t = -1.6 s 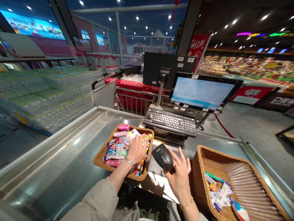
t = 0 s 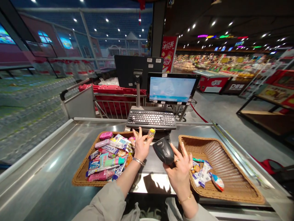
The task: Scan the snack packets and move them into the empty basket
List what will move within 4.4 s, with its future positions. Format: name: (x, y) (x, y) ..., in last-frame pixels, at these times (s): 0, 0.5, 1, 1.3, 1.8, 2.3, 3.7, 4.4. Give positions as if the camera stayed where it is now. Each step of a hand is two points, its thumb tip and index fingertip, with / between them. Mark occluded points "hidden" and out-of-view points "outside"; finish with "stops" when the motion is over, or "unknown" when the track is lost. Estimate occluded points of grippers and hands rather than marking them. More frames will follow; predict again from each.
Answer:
black barcode scanner: (164, 151) (164, 153) (168, 154) (178, 153) (200, 159) (227, 168) (178, 149) (150, 152)
yellow candy on a stick: (151, 133) (152, 134) (154, 133) (159, 133) (175, 139) (186, 150) (203, 169) (203, 169)
left hand: (152, 138)/(151, 140) (153, 138)/(152, 139) (155, 137)/(154, 139) (161, 137)/(160, 138) (175, 141)/(176, 138) (187, 146)/(190, 143) (149, 152)/(151, 141) (115, 161)/(114, 151)
right hand: (168, 160)/(167, 153) (169, 162)/(167, 153) (172, 163)/(171, 155) (178, 163)/(180, 157) (197, 166)/(206, 158) (219, 173)/(227, 170) (177, 156)/(180, 151) (150, 161)/(152, 155)

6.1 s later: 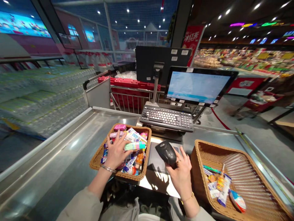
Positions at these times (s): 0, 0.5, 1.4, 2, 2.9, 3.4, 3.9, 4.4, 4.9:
black barcode scanner: (166, 153) (164, 155) (163, 156) (164, 157) (192, 158) (217, 165) (245, 177) (265, 190) (269, 191)
green and pink candy tube: (136, 146) (145, 144) (147, 142) (149, 142) (166, 142) (181, 147) (194, 155) (202, 164) (213, 182)
left hand: (131, 149)/(130, 144) (141, 147)/(140, 143) (142, 144)/(143, 141) (144, 144)/(144, 140) (163, 143)/(164, 139) (180, 147)/(182, 141) (196, 153)/(199, 146) (205, 159)/(212, 155) (213, 162)/(225, 157)
right hand: (168, 162)/(168, 158) (168, 165)/(166, 157) (168, 166)/(165, 158) (169, 167)/(166, 159) (192, 167)/(194, 160) (213, 173)/(218, 169) (238, 183)/(244, 183) (256, 193)/(259, 196) (261, 194)/(267, 197)

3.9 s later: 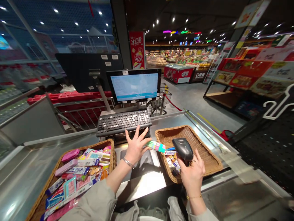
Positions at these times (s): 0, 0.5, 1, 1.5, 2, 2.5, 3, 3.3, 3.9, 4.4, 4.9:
black barcode scanner: (183, 149) (195, 151) (197, 150) (178, 145) (141, 148) (118, 160) (119, 161) (119, 160) stops
green and pink candy tube: (157, 147) (165, 151) (176, 161) stops
small orange candy bottle: (105, 174) (105, 174) (105, 174) (105, 174) (105, 174) (105, 174) (105, 174) (105, 174) (96, 173) (96, 176) (98, 178)
left hand: (151, 147)/(152, 140) (160, 148)/(163, 142) (165, 148)/(170, 140) (148, 151)/(147, 136) (112, 166)/(108, 151) (101, 183)/(95, 169) (107, 172)/(104, 169) (108, 170)/(104, 171) (91, 172)/(91, 167) (90, 184)/(89, 180) (95, 184)/(91, 184)
right hand: (180, 156)/(184, 153) (190, 157)/(194, 157) (193, 156)/(198, 155) (173, 152)/(179, 149) (139, 157)/(144, 152) (118, 168)/(121, 163) (119, 169)/(121, 164) (120, 168)/(122, 164) (119, 168)/(121, 163) (121, 169)/(123, 163) (122, 168)/(124, 162)

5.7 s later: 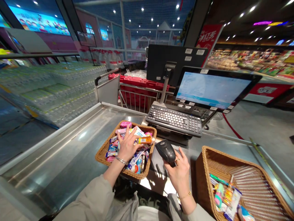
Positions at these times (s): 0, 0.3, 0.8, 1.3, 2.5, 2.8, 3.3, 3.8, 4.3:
black barcode scanner: (165, 152) (164, 154) (165, 156) (166, 157) (197, 164) (215, 172) (237, 183) (264, 203) (281, 217)
small orange candy bottle: (145, 140) (150, 139) (153, 139) (155, 139) (176, 144) (188, 148) (200, 157) (213, 171) (220, 183)
left hand: (140, 143)/(140, 139) (144, 142)/(145, 137) (145, 141)/(149, 137) (148, 141)/(151, 138) (170, 144)/(172, 140) (181, 146)/(184, 144) (197, 156)/(200, 151) (212, 167)/(218, 165) (220, 175)/(230, 170)
right hand: (167, 160)/(167, 155) (167, 163)/(166, 156) (168, 166)/(167, 160) (169, 168)/(168, 160) (196, 174)/(200, 167) (212, 181)/(216, 174) (231, 191)/(237, 187) (256, 209)/(259, 211) (270, 219)/outside

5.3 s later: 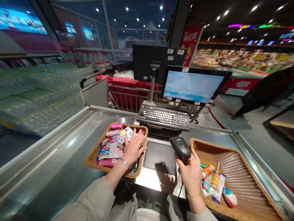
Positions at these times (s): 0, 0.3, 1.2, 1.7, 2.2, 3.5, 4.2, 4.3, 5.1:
black barcode scanner: (181, 149) (165, 146) (150, 144) (150, 143) (151, 145) (156, 153) (155, 152) (156, 152) (162, 150)
pale pink candy stick pack: (113, 133) (113, 133) (113, 133) (115, 133) (127, 138) (142, 141) (142, 141) (142, 140) (144, 139)
left hand: (145, 147)/(146, 137) (132, 150)/(132, 140) (114, 139)/(114, 131) (113, 135)/(113, 131) (126, 140)/(126, 137) (140, 143)/(141, 139) (140, 142)/(141, 138) stops
right hand: (177, 156)/(180, 152) (163, 154)/(166, 150) (149, 151)/(151, 149) (149, 149)/(151, 147) (152, 151)/(152, 148) (162, 163)/(158, 153) (160, 161)/(158, 153) (161, 161)/(157, 152) (167, 159)/(164, 151)

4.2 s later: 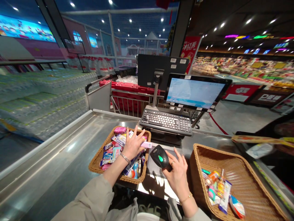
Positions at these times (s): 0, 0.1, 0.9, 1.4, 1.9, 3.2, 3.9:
black barcode scanner: (160, 157) (161, 157) (167, 155) (170, 154) (170, 155) (177, 154) (179, 154)
pale pink candy stick pack: (147, 145) (147, 145) (149, 144) (151, 144) (151, 144) (156, 144) (157, 144)
left hand: (144, 146)/(145, 142) (144, 146)/(145, 142) (147, 146)/(147, 142) (148, 147)/(148, 142) (148, 147)/(149, 143) (152, 147)/(152, 142) (154, 147)/(154, 142)
right hand: (166, 166)/(162, 157) (166, 166)/(162, 157) (172, 164)/(169, 156) (174, 163)/(172, 157) (174, 164)/(173, 157) (179, 163)/(179, 158) (180, 163)/(181, 158)

